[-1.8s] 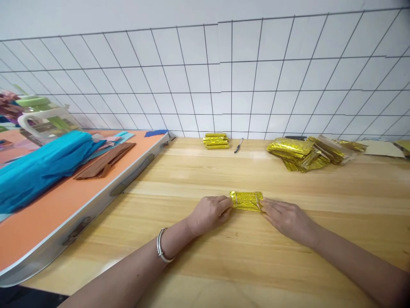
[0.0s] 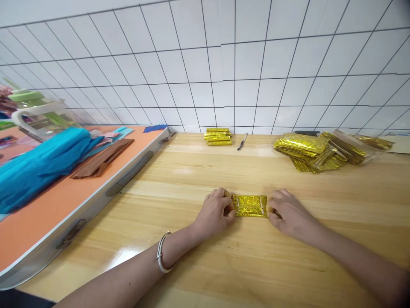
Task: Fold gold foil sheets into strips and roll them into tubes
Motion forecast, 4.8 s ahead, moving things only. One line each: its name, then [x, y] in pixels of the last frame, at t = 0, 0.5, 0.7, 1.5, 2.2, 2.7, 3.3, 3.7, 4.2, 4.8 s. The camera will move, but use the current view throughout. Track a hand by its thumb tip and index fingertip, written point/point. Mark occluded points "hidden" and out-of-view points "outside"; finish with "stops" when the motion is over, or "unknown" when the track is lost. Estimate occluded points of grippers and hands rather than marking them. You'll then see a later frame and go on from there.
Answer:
left hand: [231, 211]/[231, 214] [232, 212]/[231, 213] [232, 212]/[231, 213] [232, 212]/[235, 214] [232, 212]/[235, 214] [232, 211]/[235, 214] [231, 211]/[235, 213] [236, 218]/[250, 217] [239, 221]/[250, 216] [238, 221]/[247, 217]
right hand: [273, 212]/[274, 217] [272, 211]/[274, 216] [272, 211]/[274, 216] [270, 215]/[272, 216] [276, 218]/[272, 219] [271, 213]/[272, 218] [270, 212]/[272, 213] [273, 214]/[260, 215] [276, 216]/[253, 216] [275, 218]/[256, 219]

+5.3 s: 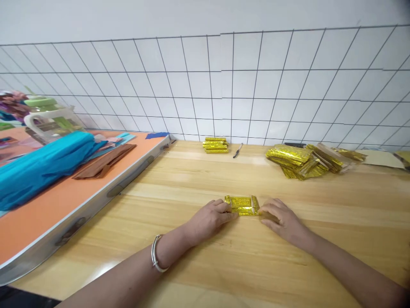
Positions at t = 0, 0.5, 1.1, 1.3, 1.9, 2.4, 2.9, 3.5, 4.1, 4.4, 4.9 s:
left hand: [230, 218]/[240, 215] [230, 221]/[240, 217] [229, 218]/[237, 217] [228, 217]/[236, 217] [228, 217]/[235, 217] [228, 213]/[233, 213] [227, 217]/[236, 214] [227, 218]/[234, 219] [229, 220]/[231, 217] [227, 214]/[230, 211] [226, 211]/[229, 212]
right hand: [265, 218]/[259, 212] [259, 216]/[260, 219] [260, 217]/[261, 216] [261, 216]/[259, 218] [268, 220]/[259, 217] [266, 220]/[257, 215] [265, 217]/[257, 215] [265, 221]/[256, 218] [263, 218]/[257, 218] [262, 214]/[258, 216] [260, 211]/[258, 217]

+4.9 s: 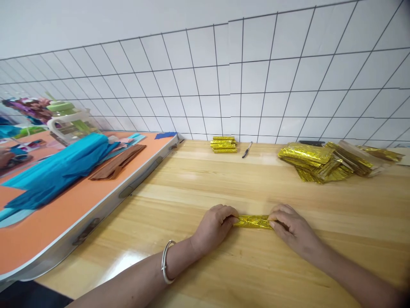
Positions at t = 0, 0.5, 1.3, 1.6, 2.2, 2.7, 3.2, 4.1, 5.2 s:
gold foil sheet: [253, 222] [253, 221] [252, 222] [254, 226] [257, 225] [255, 221] [280, 194] [277, 203] [278, 209]
left hand: [235, 219]/[238, 220] [234, 217]/[234, 219] [235, 218]/[233, 220] [234, 221]/[235, 223] [238, 222]/[243, 216] [230, 221]/[241, 219] [257, 189]/[261, 187] [263, 204]/[267, 202] [272, 212]/[274, 204]
right hand: [273, 221]/[270, 227] [271, 217]/[269, 223] [272, 219]/[271, 220] [274, 224]/[269, 221] [286, 234]/[276, 232] [281, 225]/[275, 229] [302, 200]/[297, 192] [294, 209]/[288, 204] [294, 214]/[288, 213]

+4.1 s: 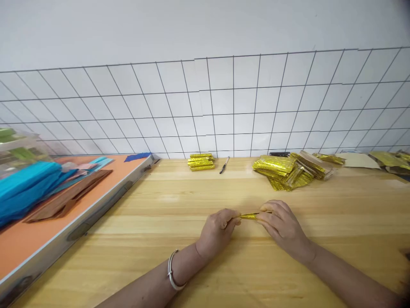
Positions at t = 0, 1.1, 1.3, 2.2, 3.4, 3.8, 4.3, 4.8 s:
gold foil sheet: [249, 216] [248, 223] [248, 223] [249, 224] [256, 214] [256, 218] [255, 234] [257, 236]
left hand: [236, 219]/[240, 217] [244, 226]/[245, 218] [245, 228]/[245, 219] [242, 224]/[247, 224] [238, 220]/[240, 217] [239, 221]/[243, 219] [257, 240]/[254, 244] [253, 239]/[256, 249]
right hand: [264, 219]/[258, 216] [262, 225]/[257, 225] [261, 225]/[257, 226] [259, 227]/[257, 230] [277, 218]/[276, 217] [277, 219]/[278, 220] [265, 232]/[266, 232] [259, 242]/[263, 243]

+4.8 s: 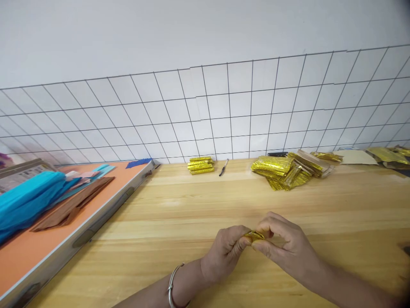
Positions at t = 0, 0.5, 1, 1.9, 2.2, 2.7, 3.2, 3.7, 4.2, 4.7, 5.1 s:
gold foil sheet: [254, 235] [254, 240] [249, 223] [245, 221] [246, 220] [248, 221] [245, 221] [243, 220] [243, 223] [241, 224] [237, 220]
left hand: [250, 238]/[254, 248] [251, 243]/[250, 252] [238, 226]/[244, 224] [230, 228]/[229, 234] [232, 230]/[234, 233] [239, 232]/[241, 231] [248, 246]/[246, 233] [253, 254]/[249, 224] [248, 266]/[244, 229] [244, 269]/[241, 233] [243, 263]/[243, 239]
right hand: [256, 241]/[260, 241] [258, 243]/[262, 248] [261, 224]/[259, 227] [266, 224]/[260, 228] [267, 226]/[259, 227] [263, 232]/[256, 227] [256, 237]/[251, 224] [251, 234]/[246, 218] [248, 243]/[244, 218] [253, 245]/[247, 220] [243, 212]/[237, 208]

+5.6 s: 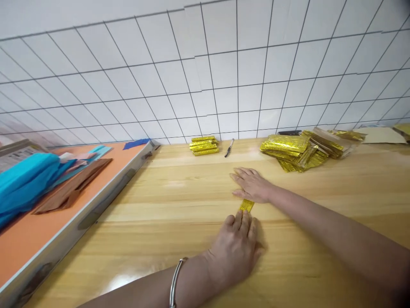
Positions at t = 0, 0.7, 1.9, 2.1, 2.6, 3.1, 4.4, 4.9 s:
gold foil sheet: [247, 204] hidden [250, 196] [246, 203] [248, 198] [253, 198] [248, 202] [250, 203]
left hand: [263, 249]/[256, 222] [245, 214]/[254, 202] [258, 251]/[250, 217] [258, 250]/[251, 216] [253, 243]/[249, 215] [248, 237]/[248, 217] [254, 228]/[254, 206] [253, 218]/[249, 201]
right hand: [234, 192]/[231, 175] [235, 186]/[228, 174] [224, 191]/[219, 180] [226, 183]/[222, 175] [231, 175]/[227, 172] [248, 215]/[237, 199] [259, 219]/[249, 200] [255, 211]/[247, 198]

